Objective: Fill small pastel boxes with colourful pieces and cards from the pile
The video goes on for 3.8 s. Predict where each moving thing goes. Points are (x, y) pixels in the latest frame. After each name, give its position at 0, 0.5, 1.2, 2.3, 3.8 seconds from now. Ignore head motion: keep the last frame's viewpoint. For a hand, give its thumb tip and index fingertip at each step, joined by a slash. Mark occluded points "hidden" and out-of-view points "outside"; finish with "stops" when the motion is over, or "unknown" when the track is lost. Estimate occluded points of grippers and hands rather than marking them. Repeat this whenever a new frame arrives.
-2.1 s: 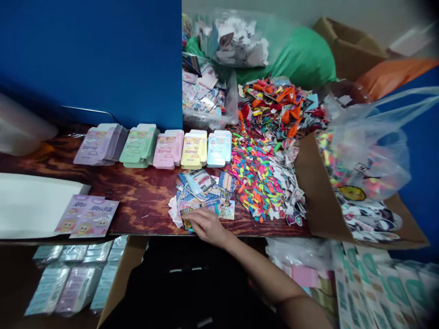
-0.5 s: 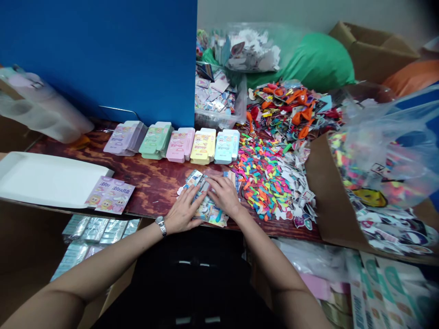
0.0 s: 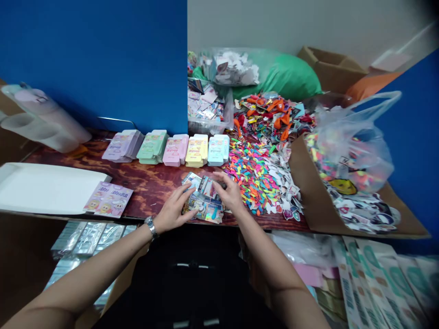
purple cartoon box: (116, 146) (116, 146) (116, 146) (113, 132) (204, 170)
left hand: (196, 210)/(197, 188) (201, 218)/(206, 197) (132, 149)/(119, 138) (129, 142)/(102, 129) (199, 178)/(200, 159)
right hand: (214, 183)/(212, 174) (207, 199)/(206, 189) (208, 200)/(206, 190) (209, 200)/(206, 189) (205, 179)/(201, 177)

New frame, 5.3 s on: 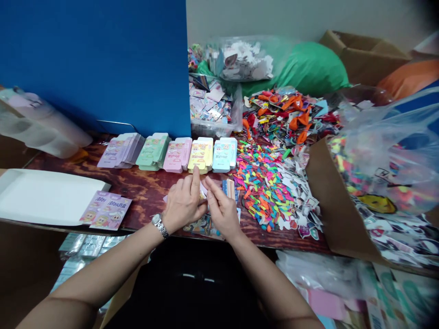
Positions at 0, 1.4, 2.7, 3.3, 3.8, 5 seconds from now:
purple cartoon box: (202, 191) (207, 201) (204, 195) (219, 196) (202, 190) (209, 201)
blue striped card: (229, 189) (229, 189) (233, 193) (233, 191) (216, 185) (214, 196)
left hand: (204, 198)/(198, 167) (205, 201)/(209, 174) (211, 211)/(207, 186) (222, 216)/(226, 187) (211, 202)/(209, 178) (215, 209)/(209, 186)
right hand: (209, 194)/(206, 176) (209, 207)/(214, 185) (230, 191)/(231, 184) (229, 181)/(226, 183) (227, 193)/(231, 184) (267, 200)/(261, 189)

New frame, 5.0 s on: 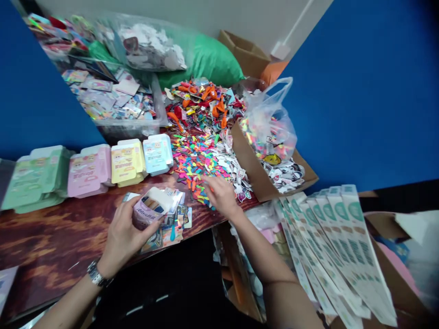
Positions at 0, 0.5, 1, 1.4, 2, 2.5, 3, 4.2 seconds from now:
purple cartoon box: (149, 212) (163, 217) (166, 216) (165, 215) (169, 209) (172, 194) (169, 197) hidden
blue striped card: (154, 204) (167, 210) (170, 209) (169, 209) (173, 204) hidden hidden hidden
dark patterned sticker: hidden (228, 161) (228, 160) (213, 175) (211, 175) (210, 172) (176, 190) hidden
left hand: (159, 217)/(144, 195) (169, 224)/(159, 201) (171, 224)/(161, 200) (170, 223)/(160, 199) (174, 217)/(163, 194) (173, 203)/(163, 182) (173, 204)/(164, 183) (162, 203)/(154, 183)
right hand: (206, 186)/(199, 178) (226, 166)/(224, 163) (233, 157)/(231, 159) (211, 179)/(211, 175) (209, 177)/(209, 175) (208, 171)/(209, 175) (177, 190)/(171, 189) (148, 175)/(134, 172)

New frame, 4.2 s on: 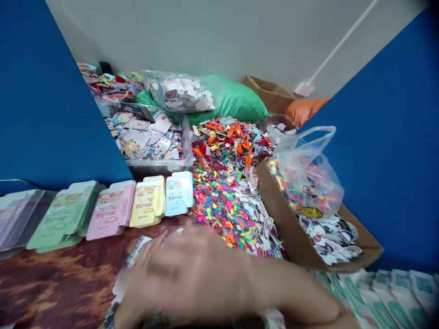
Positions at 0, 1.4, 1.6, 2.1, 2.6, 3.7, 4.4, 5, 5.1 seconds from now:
purple cartoon box: hidden (181, 247) (180, 247) (181, 248) (176, 240) (154, 272) (150, 296) (152, 289) (146, 292)
thin elastic band: hidden hidden (213, 169) (209, 169) (207, 174) (158, 252) hidden hidden hidden
left hand: (176, 263)/(171, 233) (183, 254)/(176, 226) (181, 256)/(175, 227) (182, 255)/(175, 227) (183, 248)/(170, 224) (172, 270)/(151, 235) (169, 290)/(148, 255) (167, 287)/(139, 255) (164, 289)/(137, 255)
right hand: (168, 241)/(153, 234) (204, 172)/(205, 170) (214, 168)/(214, 169) (209, 172)/(210, 172) (214, 173)/(215, 172) (172, 264)/(155, 262) (169, 286)/(155, 279) (169, 296)/(149, 282) (164, 301)/(145, 285)

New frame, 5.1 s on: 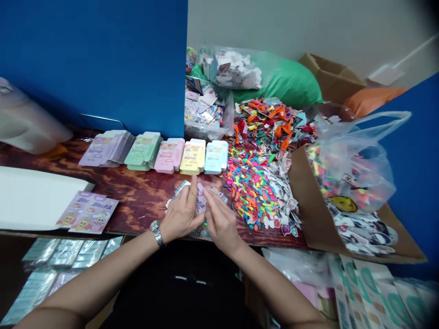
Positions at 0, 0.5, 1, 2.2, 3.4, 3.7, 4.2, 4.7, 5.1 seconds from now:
purple cartoon box: (200, 197) (109, 207) (107, 213) stops
purple cartoon box: (97, 150) (97, 150) (97, 150) (111, 146) (190, 184) (191, 186) (193, 192) (193, 193) (199, 193)
left hand: (206, 208)/(196, 175) (130, 214)/(112, 190) (118, 178)/(93, 159) (121, 146)/(96, 144) (185, 193)/(182, 174) (190, 198)/(187, 171) (194, 202)/(193, 174) (200, 204)/(191, 172) (200, 206)/(198, 174)
right hand: (210, 207)/(204, 188) (188, 215)/(181, 197) (193, 217)/(186, 201) (191, 212)/(181, 203) (189, 192)/(186, 189) (198, 197)/(193, 188) (202, 188)/(199, 184) (203, 200)/(202, 179) (209, 202)/(216, 179)

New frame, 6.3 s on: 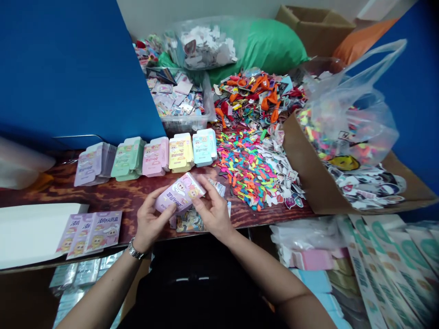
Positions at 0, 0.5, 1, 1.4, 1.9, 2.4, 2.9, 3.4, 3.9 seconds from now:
purple cartoon box: (180, 195) (179, 209) (177, 199) (183, 196) (187, 197) (195, 197) (203, 199) (208, 198) (219, 186)
blue striped card: hidden (210, 190) (207, 193) (205, 190) (195, 188) (199, 192) (207, 196) (212, 193) hidden
small sticker with colourful pieces: hidden hidden hidden hidden hidden (290, 180) (261, 178) (254, 173) (224, 181)
left hand: (175, 205)/(166, 186) (197, 236)/(165, 188) (191, 213)/(177, 181) (192, 208)/(177, 187) (198, 205)/(186, 185) (205, 206)/(192, 183) (210, 210)/(199, 185) (214, 207)/(205, 182) (218, 195)/(215, 172)
right hand: (194, 198)/(196, 177) (188, 197)/(186, 195) (208, 201)/(212, 177) (209, 195)/(206, 186) (202, 190)/(197, 186) (289, 183)/(287, 176) (264, 179)/(260, 173) (251, 173)/(252, 175) (228, 183)/(223, 182)

